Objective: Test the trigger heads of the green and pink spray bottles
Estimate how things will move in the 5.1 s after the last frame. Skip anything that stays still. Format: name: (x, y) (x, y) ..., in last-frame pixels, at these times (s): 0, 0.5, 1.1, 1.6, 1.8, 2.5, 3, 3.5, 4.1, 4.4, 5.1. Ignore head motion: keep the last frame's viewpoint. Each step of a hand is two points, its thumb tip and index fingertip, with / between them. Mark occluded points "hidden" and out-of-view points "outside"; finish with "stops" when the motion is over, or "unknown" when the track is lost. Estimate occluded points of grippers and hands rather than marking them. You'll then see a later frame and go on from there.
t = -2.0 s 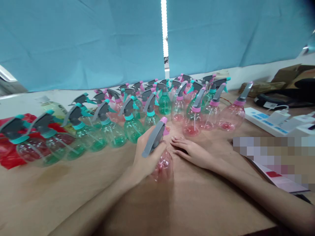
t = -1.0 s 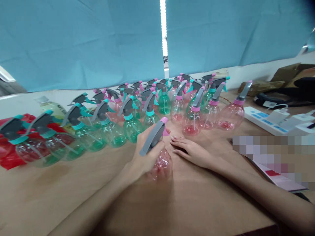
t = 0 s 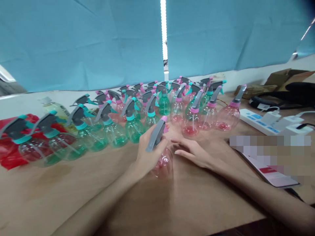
pink spray bottle: (160, 153) (160, 149) (170, 123) (170, 119) stops
pink spray bottle: (192, 119) (192, 119) (192, 119) (192, 119) (192, 119) (195, 123) (176, 153) (147, 157) (148, 154) stops
left hand: (163, 138)/(167, 133) (171, 141)/(168, 134) (163, 148)/(165, 144) (163, 148)/(165, 147) (164, 148)/(166, 147) (174, 147)/(173, 145) (187, 137)/(182, 121) (154, 140)/(159, 133) (154, 139)/(158, 136) (155, 140)/(156, 141) (156, 140)/(163, 127)
right hand: (175, 150)/(170, 142) (160, 163)/(164, 139) (172, 128)/(175, 119) (178, 123)/(180, 116) (195, 116)/(200, 111) (188, 126)/(196, 121) (164, 162)/(173, 145) (166, 158)/(163, 149) (174, 152)/(171, 146) stops

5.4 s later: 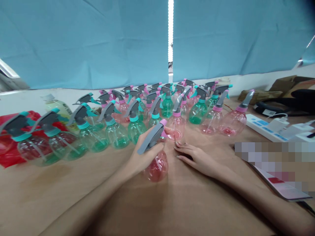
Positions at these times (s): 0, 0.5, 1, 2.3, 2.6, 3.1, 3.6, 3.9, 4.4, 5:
left hand: (163, 144)/(171, 130) (162, 144)/(167, 136) (161, 145)/(164, 142) (161, 144)/(166, 137) (161, 144)/(166, 136) (161, 142)/(164, 137) (161, 145)/(163, 143) (161, 143)/(164, 140) (162, 143)/(165, 139) (164, 141)/(164, 138)

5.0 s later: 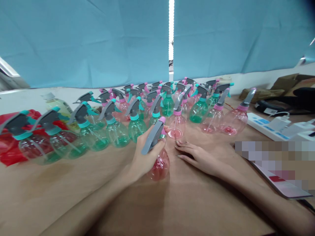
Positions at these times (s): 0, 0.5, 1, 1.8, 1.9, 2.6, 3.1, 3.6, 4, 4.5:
pink spray bottle: (157, 156) (158, 156) (157, 157) (157, 156) (157, 156) (157, 156) (158, 157) (156, 159) (156, 159) (169, 157)
left hand: (164, 140)/(165, 136) (165, 140)/(165, 138) (162, 143)/(163, 141) (162, 142)/(166, 138) (162, 142)/(166, 138) (161, 143)/(163, 141) (161, 143)/(165, 141) (162, 145)/(163, 144) (163, 142)/(165, 139) (178, 138)/(178, 130)
right hand: (180, 157)/(174, 148) (180, 157)/(174, 148) (180, 157)/(174, 148) (180, 157)/(174, 148) (180, 157)/(174, 148) (180, 157)/(173, 149) (180, 157)/(174, 149) (180, 157)/(174, 148) (180, 156)/(174, 149) (177, 180)/(175, 150)

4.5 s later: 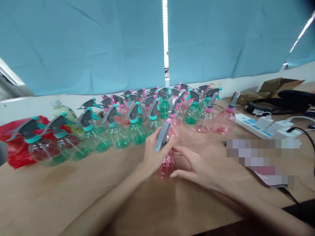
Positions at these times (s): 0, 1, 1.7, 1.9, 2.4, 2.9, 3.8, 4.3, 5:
pink spray bottle: (165, 154) (193, 125) (190, 120) stops
pink spray bottle: (206, 118) (206, 118) (206, 118) (206, 118) (206, 118) (206, 114) (206, 150) (169, 166) (159, 164)
left hand: (173, 137)/(173, 130) (182, 147)/(180, 146) (182, 151)/(183, 149) (182, 151)/(183, 149) (182, 150)/(182, 150) (182, 149)/(181, 149) (196, 153)/(189, 138) (177, 150)/(177, 143) (164, 150)/(168, 149)
right hand: (173, 174)/(171, 148) (192, 132)/(195, 122) (190, 127)/(194, 118) (192, 125)/(196, 115) (212, 116)/(218, 113) (201, 115)/(209, 112) (200, 156)/(209, 148) (156, 188)/(163, 154) (176, 156)/(171, 152)

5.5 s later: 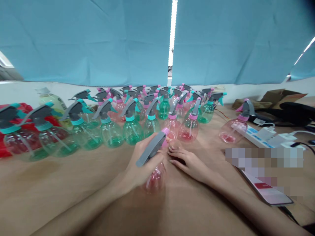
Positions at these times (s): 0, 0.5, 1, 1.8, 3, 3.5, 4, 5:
right hand: (172, 162)/(166, 154) (173, 164)/(167, 155) (173, 164)/(167, 155) (173, 165)/(167, 154) (172, 170)/(167, 154) stops

